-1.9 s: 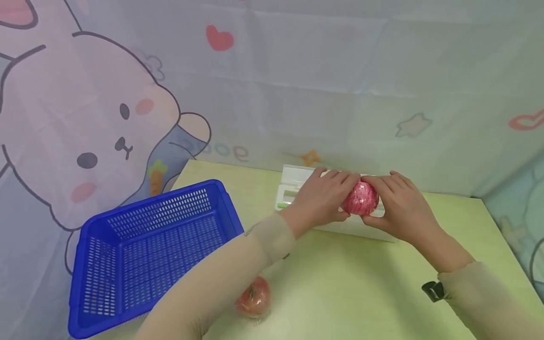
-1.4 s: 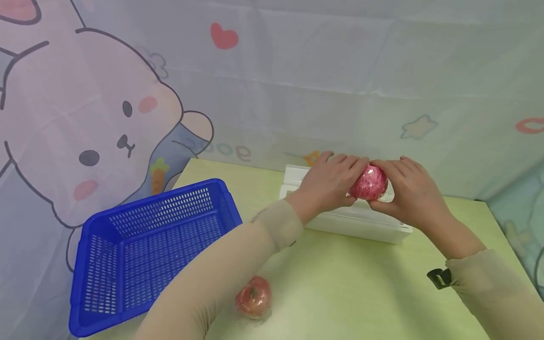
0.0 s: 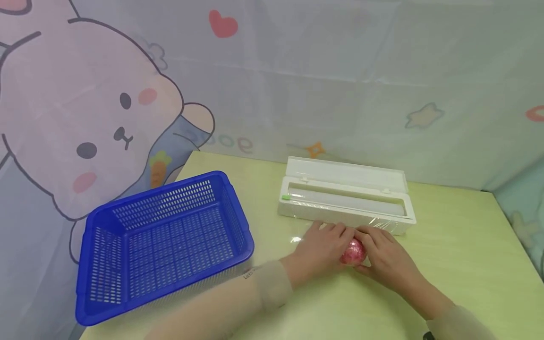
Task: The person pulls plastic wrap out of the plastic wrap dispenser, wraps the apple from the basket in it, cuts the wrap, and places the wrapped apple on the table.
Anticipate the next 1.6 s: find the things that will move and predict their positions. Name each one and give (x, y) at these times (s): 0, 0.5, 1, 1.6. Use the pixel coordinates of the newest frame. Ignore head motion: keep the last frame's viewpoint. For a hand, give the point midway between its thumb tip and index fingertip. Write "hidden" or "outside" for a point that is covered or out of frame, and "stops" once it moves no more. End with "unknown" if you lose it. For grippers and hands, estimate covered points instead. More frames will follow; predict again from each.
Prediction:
clear plastic wrap sheet: hidden (345, 234) (343, 238) (330, 243)

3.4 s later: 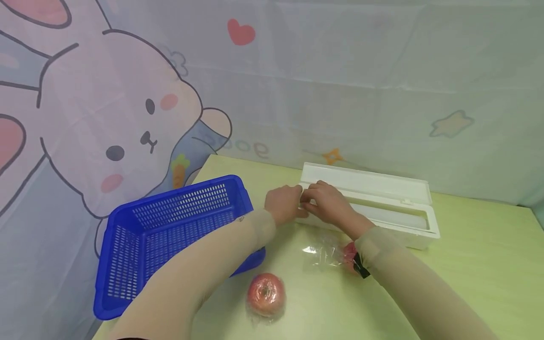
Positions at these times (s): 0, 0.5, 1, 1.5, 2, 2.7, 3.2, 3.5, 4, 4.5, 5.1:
clear plastic wrap sheet: (337, 254) (337, 254) (337, 254) (337, 254) (337, 254) (337, 254) (337, 254) (337, 254) (373, 255) (376, 254) (379, 249)
left hand: (307, 205) (306, 207) (307, 208) (306, 207) (306, 208) (307, 208) (307, 208) (306, 205) (313, 207) (314, 216) (317, 221)
right hand: (307, 202) (316, 202) (314, 202) (332, 205) (361, 213) (421, 227) (409, 223) (396, 224) (398, 228) (400, 234) (401, 241)

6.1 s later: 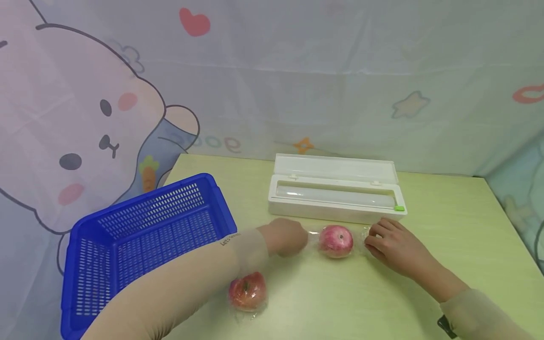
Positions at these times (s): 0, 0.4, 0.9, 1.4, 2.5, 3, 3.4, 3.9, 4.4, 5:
pinkish-red apple: (336, 241) (336, 241) (339, 239) (339, 241) (341, 218) (342, 215) (342, 212) (338, 216) (350, 211) (348, 208)
clear plastic wrap sheet: (336, 241) (335, 241) (339, 239) (339, 241) (342, 218) (345, 217) (344, 215) (339, 217) (351, 211) (349, 207)
left hand: (299, 239) (325, 233) (339, 232) (340, 236) (341, 216) (344, 211) (342, 210) (339, 212) (343, 205) (339, 204)
right hand: (367, 239) (352, 229) (347, 234) (346, 233) (359, 209) (361, 205) (361, 203) (355, 201) (358, 199) (358, 196)

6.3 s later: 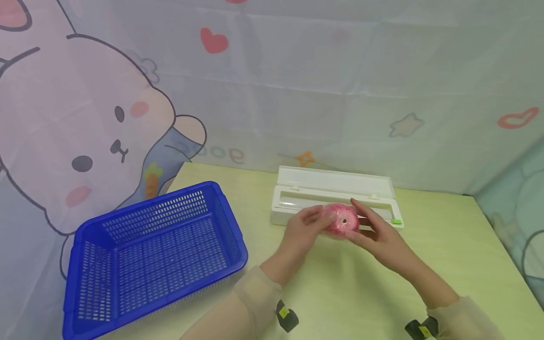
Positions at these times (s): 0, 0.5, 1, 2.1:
pinkish-red apple: (342, 220) (338, 223) (336, 230) (316, 291)
clear plastic wrap sheet: (342, 220) (338, 223) (336, 230) (316, 291)
left hand: (333, 208) (330, 205) (332, 213) (315, 270)
right hand: (348, 213) (339, 219) (337, 225) (317, 281)

